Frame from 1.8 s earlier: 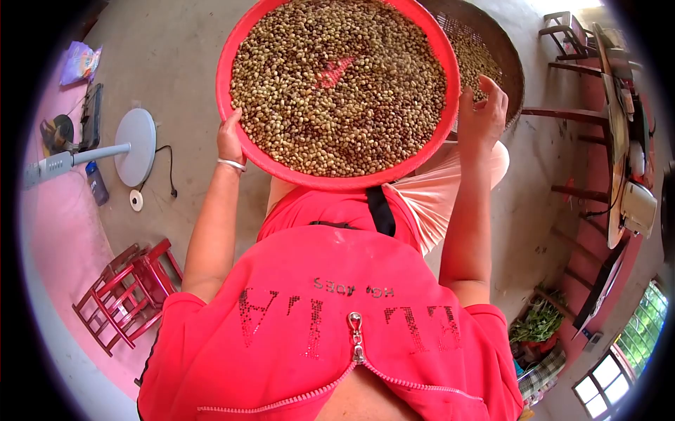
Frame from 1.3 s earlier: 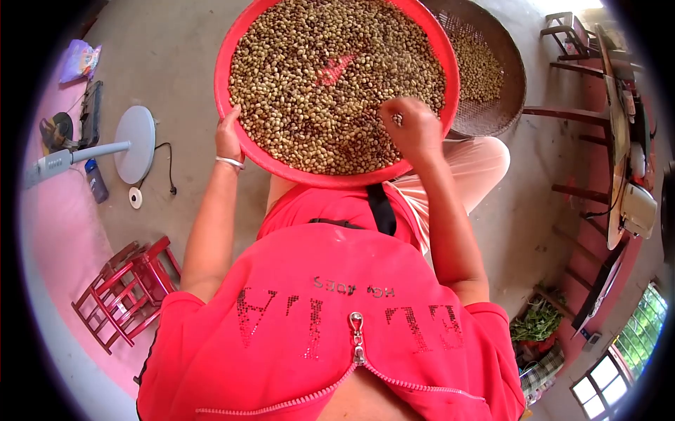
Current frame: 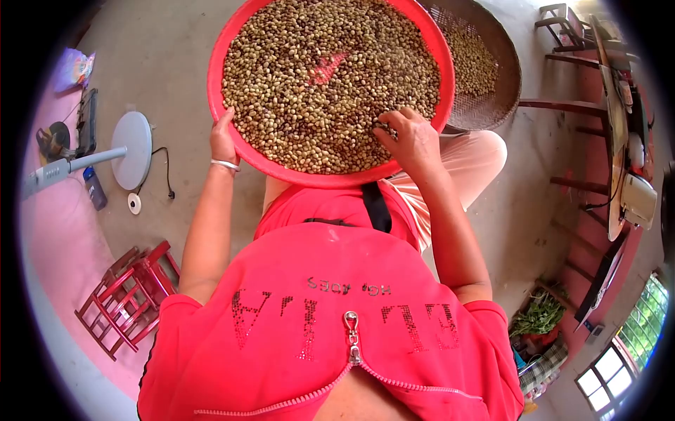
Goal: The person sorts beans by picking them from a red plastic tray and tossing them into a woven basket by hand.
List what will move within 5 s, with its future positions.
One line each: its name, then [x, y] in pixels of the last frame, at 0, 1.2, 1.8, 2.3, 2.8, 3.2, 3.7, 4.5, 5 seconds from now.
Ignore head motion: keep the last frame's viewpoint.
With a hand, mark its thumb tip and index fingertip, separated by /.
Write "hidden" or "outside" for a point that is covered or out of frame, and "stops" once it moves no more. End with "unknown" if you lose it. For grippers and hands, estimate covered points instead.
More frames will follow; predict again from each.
right hand: [379, 130]/[386, 123] [461, 90]/[470, 81] [380, 135]/[384, 132] [462, 90]/[470, 80] [375, 125]/[378, 120] [411, 107]/[413, 101] [365, 129]/[367, 125] [390, 110]/[392, 105] [346, 137]/[349, 128]

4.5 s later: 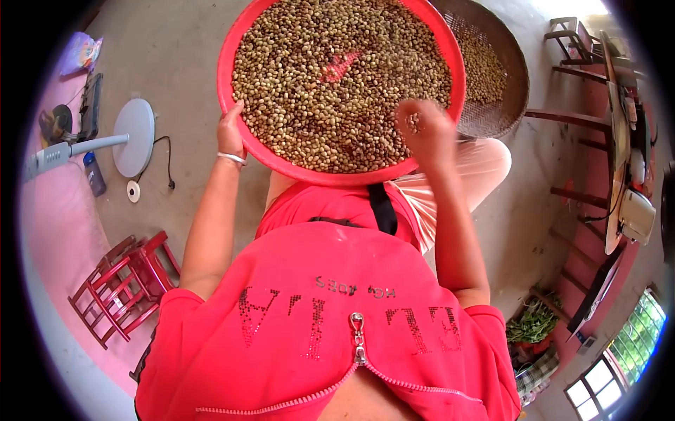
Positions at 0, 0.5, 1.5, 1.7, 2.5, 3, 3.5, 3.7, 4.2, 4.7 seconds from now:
right hand: [402, 113]/[404, 108] [356, 137]/[359, 128] [357, 135]/[358, 127] [446, 97]/[456, 86] [434, 80]/[438, 74] [339, 122]/[344, 114] [409, 79]/[410, 76] [412, 82]/[414, 76] [338, 123]/[346, 117] [422, 88]/[430, 77]

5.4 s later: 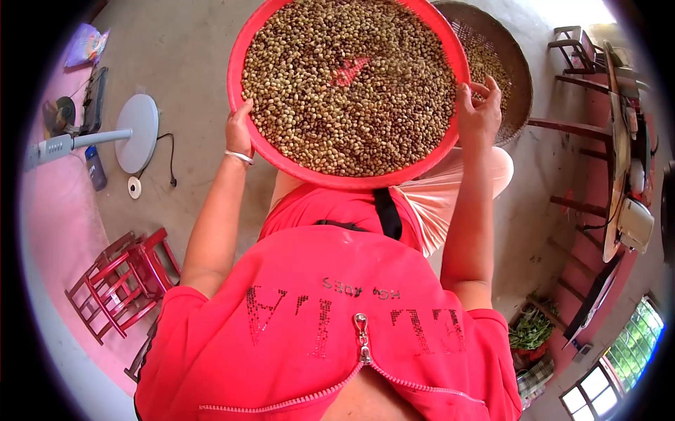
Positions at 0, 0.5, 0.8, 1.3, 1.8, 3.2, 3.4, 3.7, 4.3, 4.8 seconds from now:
right hand: [460, 85]/[480, 74] [346, 128]/[341, 104] [400, 107]/[400, 102] [349, 92]/[355, 87] [406, 116]/[408, 111] [400, 124]/[405, 119] [400, 122]/[403, 117] [398, 120]/[402, 115] [460, 91]/[461, 86] [393, 118]/[399, 114]

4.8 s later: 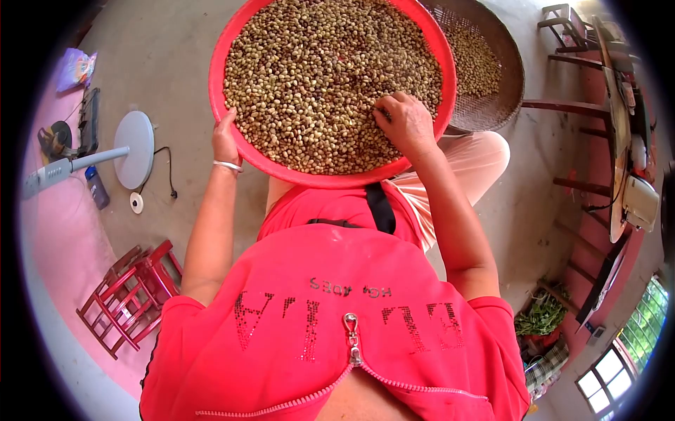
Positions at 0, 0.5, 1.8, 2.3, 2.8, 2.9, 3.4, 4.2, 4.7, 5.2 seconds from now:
right hand: [377, 112]/[383, 107] [400, 113]/[403, 109] [397, 108]/[408, 111] [437, 103]/[439, 95] [407, 116]/[410, 113] [411, 113]/[414, 110] [425, 121]/[428, 118] [417, 119]/[420, 113] [450, 102]/[453, 98] [413, 115]/[418, 113]

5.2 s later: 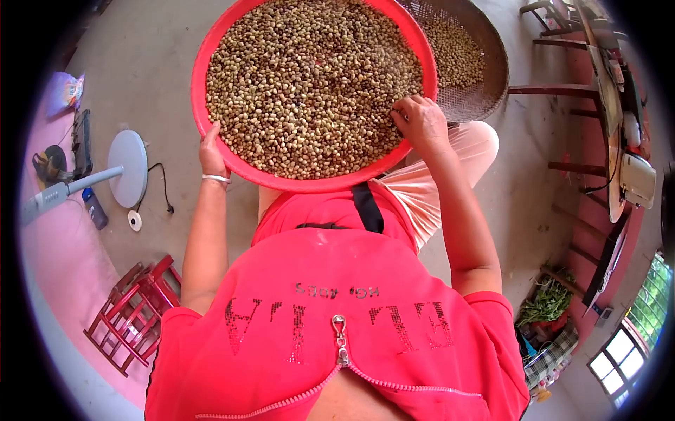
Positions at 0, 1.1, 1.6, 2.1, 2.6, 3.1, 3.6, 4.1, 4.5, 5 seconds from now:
right hand: [395, 112]/[400, 109] [404, 97]/[406, 92] [436, 65]/[438, 57] [374, 72]/[377, 67] [369, 90]/[373, 83] [392, 68]/[399, 62] [385, 68]/[390, 66] [355, 82]/[360, 75] [403, 52]/[406, 41] [404, 44]/[408, 39]

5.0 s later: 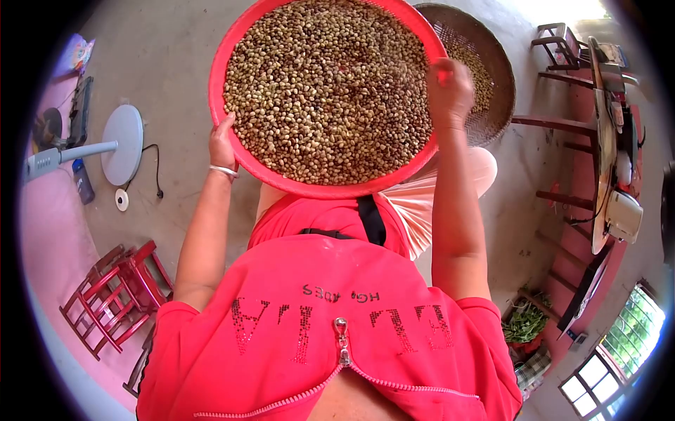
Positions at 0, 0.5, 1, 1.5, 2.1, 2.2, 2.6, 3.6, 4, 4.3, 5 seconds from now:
right hand: [429, 68]/[433, 65] [372, 91]/[375, 86] [444, 73]/[447, 71] [383, 111]/[387, 111] [399, 114]/[403, 111] [400, 115]/[403, 112] [398, 119]/[401, 112] [397, 114]/[399, 111] [413, 106]/[415, 103] [395, 111]/[399, 108] [393, 113]/[396, 113]

